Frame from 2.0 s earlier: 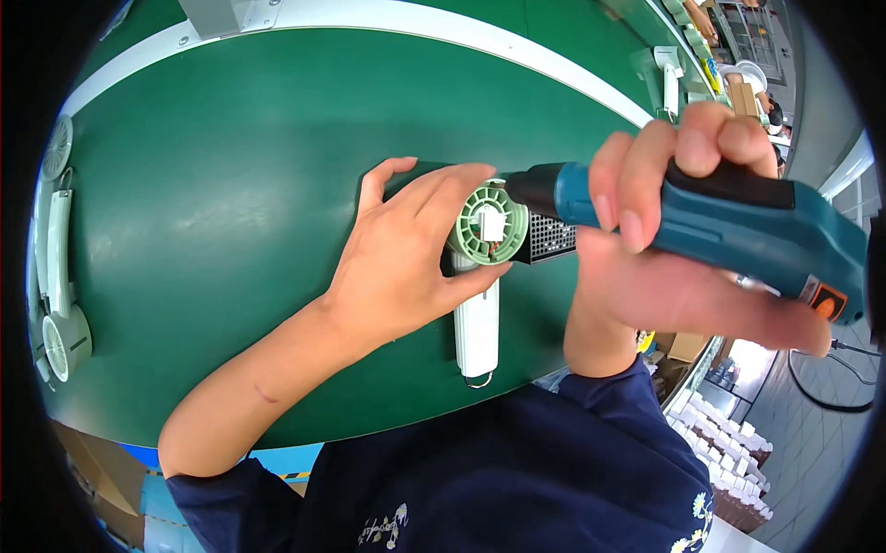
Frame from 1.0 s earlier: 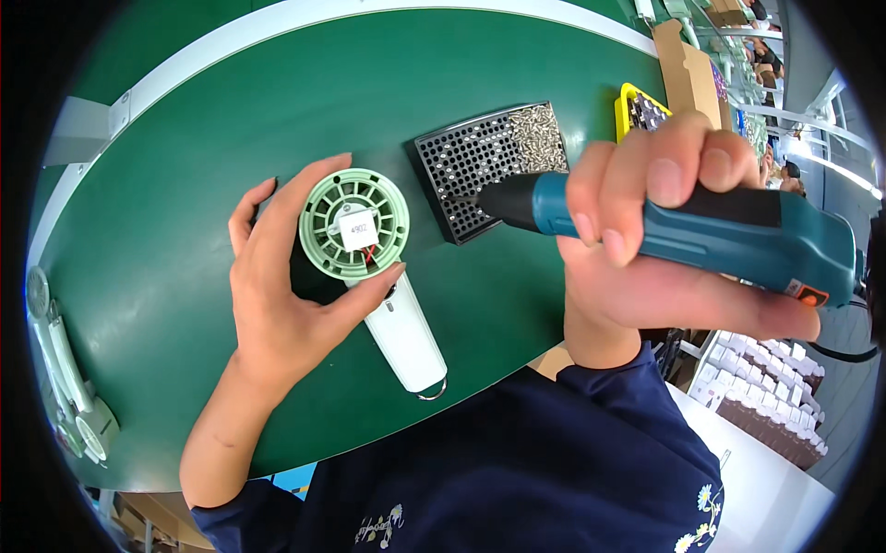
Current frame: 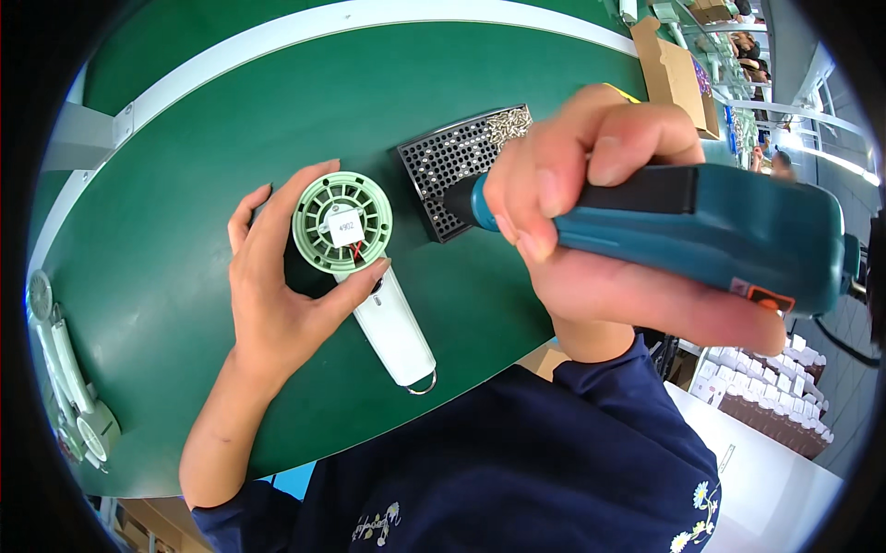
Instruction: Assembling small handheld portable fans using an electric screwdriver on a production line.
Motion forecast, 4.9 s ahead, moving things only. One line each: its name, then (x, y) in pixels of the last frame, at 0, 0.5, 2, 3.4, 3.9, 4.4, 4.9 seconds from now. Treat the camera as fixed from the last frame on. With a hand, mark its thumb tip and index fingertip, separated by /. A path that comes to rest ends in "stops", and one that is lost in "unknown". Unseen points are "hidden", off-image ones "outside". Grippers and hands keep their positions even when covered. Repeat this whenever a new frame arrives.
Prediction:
teal electric screwdriver: (664, 224) (648, 260) (669, 238) (500, 477) (458, 325) (727, 216) (627, 282)
white and green handheld fan: (368, 279) (380, 282) (378, 294) (363, 297) (395, 279) (269, 23) outside
left hand: (365, 263)/(330, 174) (387, 263)/(343, 170) (359, 265)/(348, 255) (363, 267)/(336, 237) (411, 254)/(370, 167) outside (186, 99)/(159, 67)
right hand: (773, 332)/(633, 144) (845, 411)/(862, 264) (855, 349)/(855, 203) outside/(384, 316) (647, 464)/(387, 211) (795, 280)/(768, 201) (702, 282)/(655, 252)

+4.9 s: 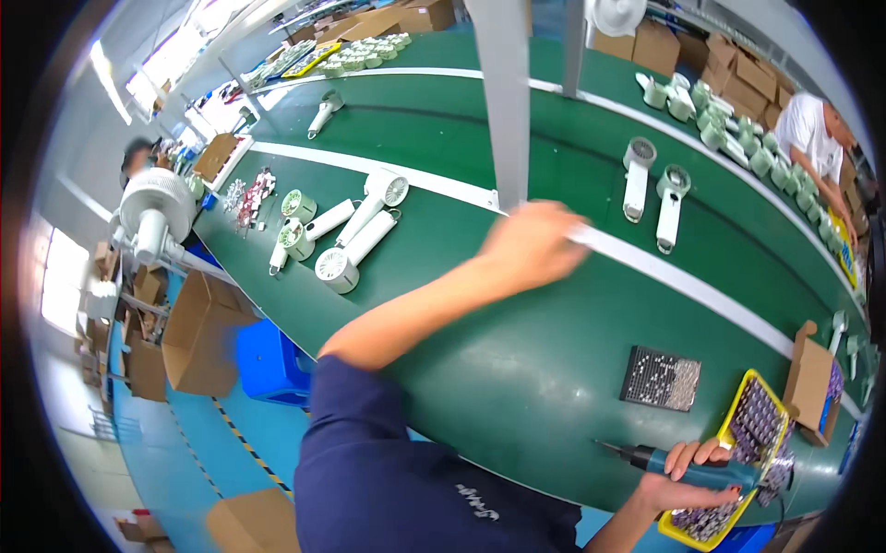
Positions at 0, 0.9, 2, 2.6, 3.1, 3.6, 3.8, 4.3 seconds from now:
teal electric screwdriver: (692, 469) (715, 415) (699, 405) (696, 414) (701, 401) (716, 414) (700, 433) (707, 417)
white and green handheld fan: (354, 250) (569, 364) (574, 370) (580, 363) (589, 361) (602, 367) (593, 371) (589, 370)
left hand: (569, 243)/(567, 215) (556, 386)/(584, 362) (561, 391)/(585, 372) (577, 394)/(596, 377) (599, 398)/(600, 392) (603, 393)/(607, 386) (598, 396)/(603, 387) (594, 397)/(602, 388)
right hand: (738, 488)/(717, 453) (739, 488)/(721, 389) (747, 482)/(712, 375) (770, 458)/(738, 385) (739, 477)/(708, 397) (773, 467)/(749, 395) (723, 515)/(712, 409) (719, 460)/(690, 383)

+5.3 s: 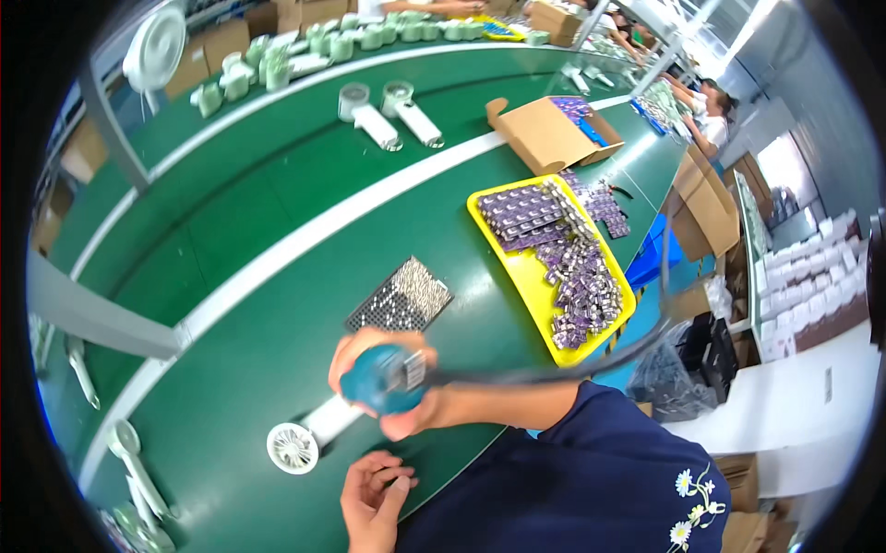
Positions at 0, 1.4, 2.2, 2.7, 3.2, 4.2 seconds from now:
teal electric screwdriver: (383, 379) (498, 240) (501, 287) (495, 280) (465, 307) (426, 338)
white and green handheld fan: (323, 424) (346, 402) (357, 370) (362, 373) (363, 374) (362, 389)
left hand: (400, 476)/(380, 453) (336, 373)/(333, 372) (376, 393)/(353, 335) (379, 390)/(363, 363) (385, 386)/(345, 335) (390, 388)/(349, 336)
right hand: (379, 428)/(345, 366) (505, 284)/(447, 229) (571, 304)/(465, 244) (564, 292)/(458, 234) (474, 338)/(441, 274) (498, 372)/(380, 278)

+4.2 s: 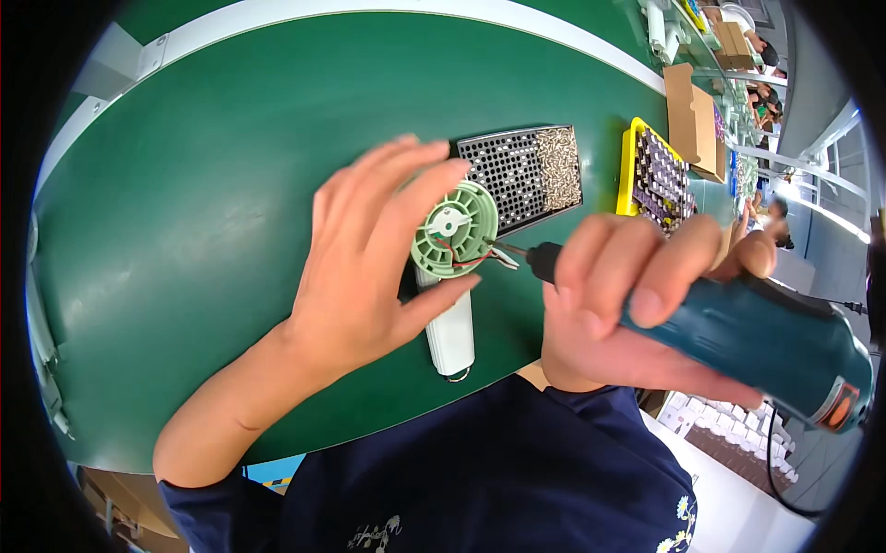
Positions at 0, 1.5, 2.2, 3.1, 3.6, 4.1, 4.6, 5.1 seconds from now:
teal electric screwdriver: (706, 325) (722, 341) (705, 288) (692, 259) (688, 255) (744, 293) (717, 263) (681, 158)
left hand: (442, 272)/(456, 174) (468, 292)/(463, 160) (444, 262)/(450, 159) (429, 259)/(436, 167) (431, 258)/(438, 160) (437, 263)/(435, 164) (440, 258)/(438, 162) (454, 260)/(433, 165)
right hand: (760, 423)/(776, 242) (763, 423)/(802, 291) (729, 390)/(712, 198) (723, 324)/(719, 194) (713, 324)/(710, 193) (786, 364)/(805, 229) (774, 375)/(801, 148) (741, 319)/(672, 47)

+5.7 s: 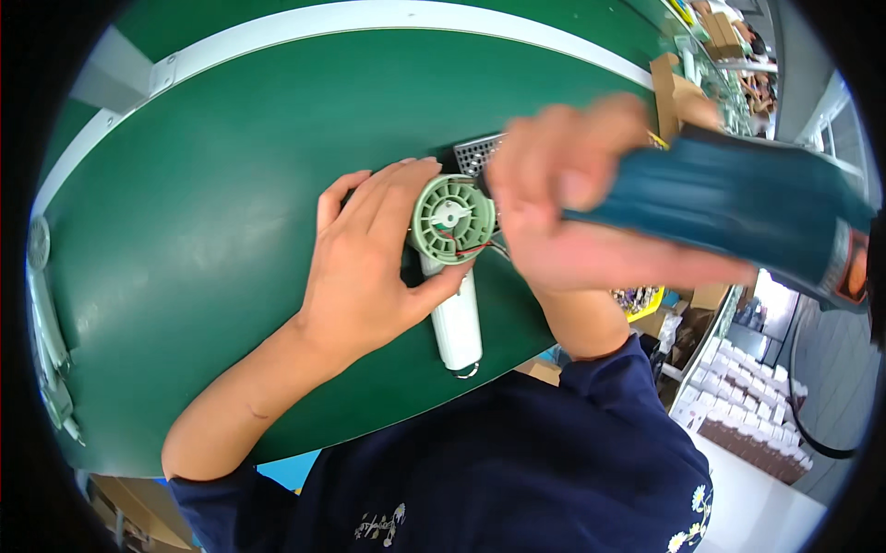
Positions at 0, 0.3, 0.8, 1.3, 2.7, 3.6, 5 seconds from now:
teal electric screwdriver: (685, 200) (684, 230) (675, 236) (679, 257) (668, 236) (649, 258) (685, 247)
white and green handheld fan: (453, 274) (450, 273) (446, 276) (450, 276) (479, 268) outside hidden
left hand: (449, 262)/(435, 172) (431, 257)/(433, 172) (433, 261)/(429, 172) (438, 259)/(434, 170) (494, 244)/(471, 158) unknown
right hand: (754, 308)/(740, 121) (717, 289)/(702, 171) (706, 299)/(679, 164) (706, 333)/(694, 189) (691, 313)/(632, 178) (673, 266)/(649, 221) (692, 311)/(677, 187)

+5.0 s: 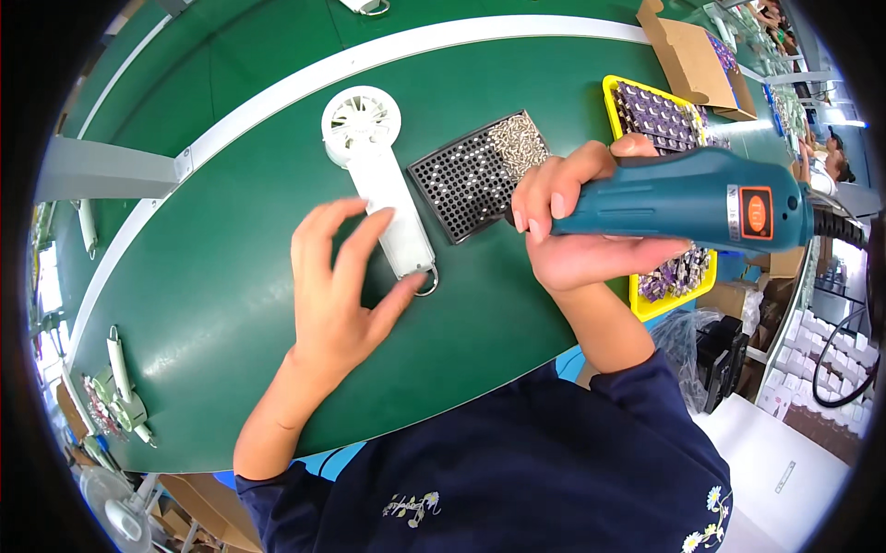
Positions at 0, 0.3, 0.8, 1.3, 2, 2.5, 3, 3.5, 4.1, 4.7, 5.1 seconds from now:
teal electric screwdriver: (664, 199) (656, 196) (646, 238) (601, 324) (488, 373) (553, 391) (715, 226) (666, 182) (647, 183) (648, 190) (667, 213)
white and green handheld fan: (377, 177) (380, 178) (393, 178) (395, 176) (400, 176) (377, 177) (342, 207) (425, 294) (441, 301) stops
left hand: (406, 271)/(382, 216) (418, 287)/(409, 204) (425, 292)/(421, 207) (426, 293)/(421, 206) (434, 292)/(423, 208) (382, 224)/(361, 159) (320, 195)/(337, 108) (372, 290)/(408, 212) (425, 309)/(422, 222) stops
right hand: (700, 280)/(626, 128) (698, 279)/(607, 131) (695, 331)/(605, 153) (677, 401)/(589, 238) (487, 385)/(449, 322) (451, 350)/(434, 317) (748, 310)/(728, 155) (701, 257)/(614, 120) (707, 265)/(613, 112) (698, 277)/(593, 126) (728, 310)/(629, 112)

